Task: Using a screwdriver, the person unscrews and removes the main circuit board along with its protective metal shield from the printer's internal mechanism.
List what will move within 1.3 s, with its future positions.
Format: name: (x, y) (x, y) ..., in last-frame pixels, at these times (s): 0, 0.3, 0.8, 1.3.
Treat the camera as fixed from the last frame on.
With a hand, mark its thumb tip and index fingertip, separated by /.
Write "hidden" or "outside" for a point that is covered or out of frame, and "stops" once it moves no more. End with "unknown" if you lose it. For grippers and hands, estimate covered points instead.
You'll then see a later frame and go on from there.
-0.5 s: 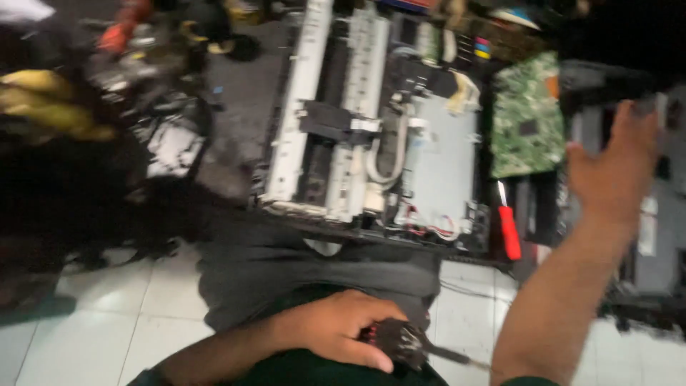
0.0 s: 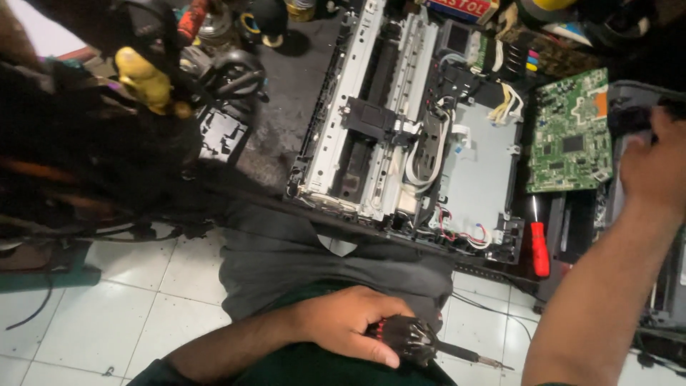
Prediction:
black electric screwdriver with red accents: (407, 340) (409, 340) (400, 347) (394, 344)
small black plastic part: (637, 118) (632, 107) (654, 98) hidden
left hand: (393, 360)/(413, 330) (393, 361)/(415, 331) (394, 369)/(409, 343) (392, 368)/(405, 338)
right hand: (635, 137)/(659, 108) (643, 121)/(648, 114) (661, 123)/(664, 109) outside

